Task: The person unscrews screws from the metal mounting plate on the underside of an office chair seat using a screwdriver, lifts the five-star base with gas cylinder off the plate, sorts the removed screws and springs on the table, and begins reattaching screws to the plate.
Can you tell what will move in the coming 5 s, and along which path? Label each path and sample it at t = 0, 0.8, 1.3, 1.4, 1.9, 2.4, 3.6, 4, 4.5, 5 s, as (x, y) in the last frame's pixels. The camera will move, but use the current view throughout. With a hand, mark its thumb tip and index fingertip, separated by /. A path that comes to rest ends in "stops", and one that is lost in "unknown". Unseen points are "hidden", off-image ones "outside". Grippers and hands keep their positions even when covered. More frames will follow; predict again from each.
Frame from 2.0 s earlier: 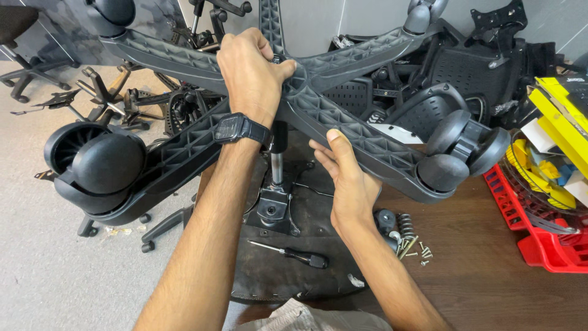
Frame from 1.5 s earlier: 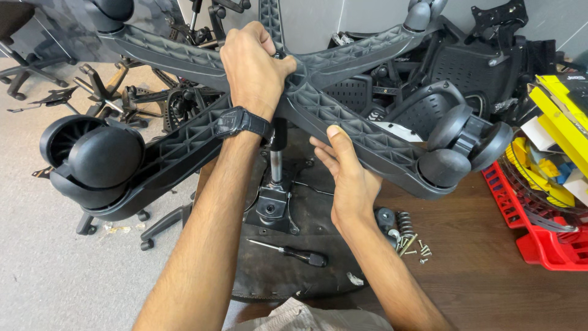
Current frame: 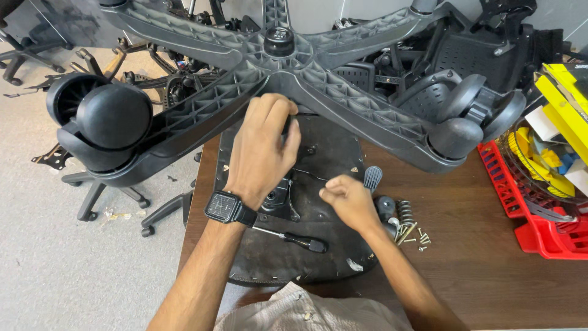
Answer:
metal mounting plate with gas cylinder and lever: (277, 195) (277, 195) (269, 192) (269, 192) (263, 195) (267, 197) (277, 193) stops
black-handled screwdriver: (292, 238) (285, 240) (304, 223) (305, 223) (287, 211) (297, 206) (311, 195) stops
left hand: (294, 124)/(291, 111) (233, 210)/(226, 204) (250, 219)/(234, 193) (251, 222)/(236, 193) (252, 226)/(243, 196) (251, 230)/(251, 199) (256, 230)/(251, 201) (251, 229)/(250, 203) (249, 228)/(251, 205) (258, 232)/(250, 205)
right hand: (321, 192)/(325, 186) (303, 251)/(307, 235) (310, 231)/(323, 228) (308, 230)/(320, 232) (290, 223)/(298, 222) (298, 214)/(303, 213) (307, 208)/(315, 210) stops

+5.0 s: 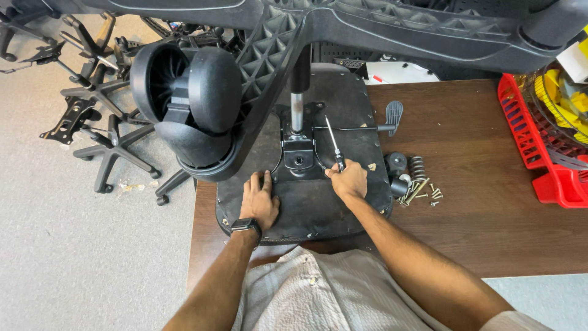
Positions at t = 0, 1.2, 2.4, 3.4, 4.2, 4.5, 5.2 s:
black-handled screwdriver: (337, 152) (345, 156) (339, 164) (336, 170) stops
left hand: (276, 199)/(266, 172) (283, 202)/(266, 179) (281, 202)/(266, 179) (290, 204)/(266, 180) (290, 203)/(266, 180) (290, 204)/(266, 179) (296, 203)/(261, 178)
right hand: (328, 172)/(334, 173) (336, 174)/(335, 172) (335, 178)/(341, 177) (333, 192)/(345, 174) (342, 183)/(355, 174) (347, 182)/(357, 176) (357, 177)/(358, 179)

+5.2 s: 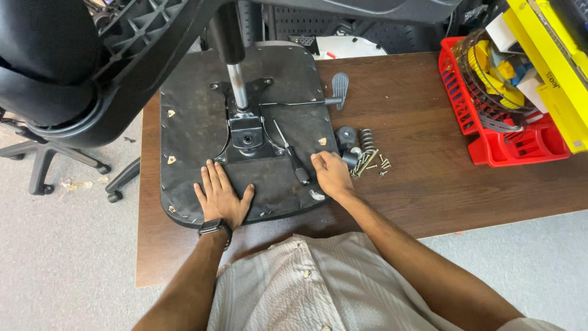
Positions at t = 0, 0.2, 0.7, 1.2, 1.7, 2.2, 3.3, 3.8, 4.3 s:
small silver screw: hidden hidden hidden hidden hidden hidden hidden (360, 167) (343, 152)
left hand: (252, 187)/(214, 163) (257, 183)/(214, 163) (263, 159)/(231, 162) (299, 138)/(289, 129) (347, 148)/(347, 144) (337, 160)/(337, 155) (344, 158)/(345, 153) (352, 165)/(359, 161) (340, 156)/(343, 149)
right hand: (314, 156)/(316, 159) (314, 158)/(316, 160) (316, 162)/(318, 163) (335, 161)/(332, 164) (394, 168)/(395, 160) (385, 171)/(388, 160) (377, 174)/(372, 170) (364, 168)/(363, 163) (369, 175)/(363, 167)

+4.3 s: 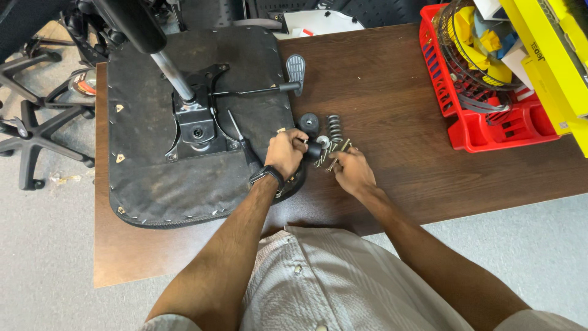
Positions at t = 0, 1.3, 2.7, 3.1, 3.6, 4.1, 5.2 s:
small silver screw: (305, 142) hidden hidden hidden hidden hidden (316, 125)
small silver screw: hidden hidden hidden hidden (343, 143) (318, 125) hidden
left hand: (302, 146)/(305, 139) (309, 137)/(314, 131) (307, 129)/(314, 128) (321, 134)/(327, 129) (346, 147)/(345, 142) (322, 130)/(326, 131) (317, 128)/(323, 124)
right hand: (336, 165)/(330, 156) (334, 144)/(332, 148) (325, 153)/(332, 157) (342, 146)/(342, 150) (355, 137)/(353, 142) (366, 173)/(359, 171) (370, 162)/(371, 154)

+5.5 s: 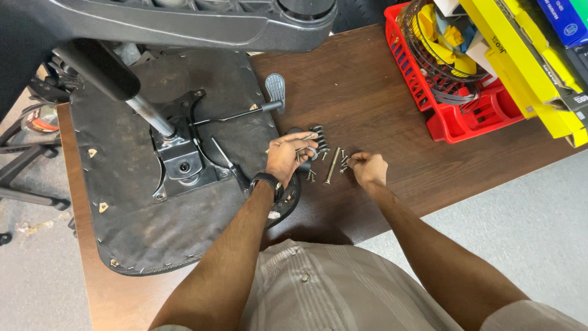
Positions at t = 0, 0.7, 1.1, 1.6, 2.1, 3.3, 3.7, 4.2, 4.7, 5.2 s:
black-handled screwdriver: (233, 168) (233, 168) (233, 168) (233, 168) (233, 168) (214, 205) (205, 213) (197, 220) (170, 222) (129, 233)
small silver screw: (300, 153) (303, 150) (306, 149) hidden hidden (135, 229) (145, 185) (164, 182) (143, 198) (116, 208)
small silver screw: hidden (305, 148) hidden hidden hidden hidden (119, 201) (122, 202) (135, 204) (135, 204)
small silver screw: hidden (301, 152) hidden hidden hidden hidden hidden hidden (114, 209) (112, 210)
small silver screw: (348, 159) (347, 159) (333, 143) (308, 144) hidden hidden hidden hidden hidden (126, 206)
left hand: (308, 143)/(315, 136) (313, 137)/(316, 140) (311, 137)/(319, 138) (310, 145)/(312, 145) (253, 157)/(254, 153) (132, 228)/(126, 226) (161, 181)/(153, 184) (168, 186)/(161, 183) (149, 200)/(143, 197) (118, 213)/(113, 204)
right hand: (350, 161)/(354, 157) (351, 159)/(353, 158) (337, 144)/(339, 142) (310, 143)/(309, 142) (265, 157)/(272, 155) (230, 215)/(247, 202) (226, 225)/(241, 215) (219, 231)/(232, 221) (195, 232)/(209, 220) (152, 231)/(166, 216)

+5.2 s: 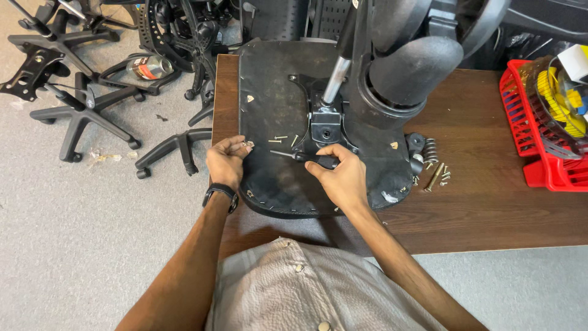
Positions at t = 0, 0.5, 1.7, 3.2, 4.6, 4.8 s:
black-handled screwdriver: (300, 157) (283, 166) (246, 167) (238, 169) (233, 167) (232, 166)
small silver screw: (249, 144) (249, 180) (241, 187) stops
left hand: (250, 149)/(247, 140) (248, 183)/(248, 176) (243, 192)/(241, 179) stops
right hand: (309, 164)/(319, 157) (286, 161)/(296, 150) (247, 169)/(252, 148) (236, 173)/(241, 149) (232, 169)/(241, 147) (231, 170)/(240, 148)

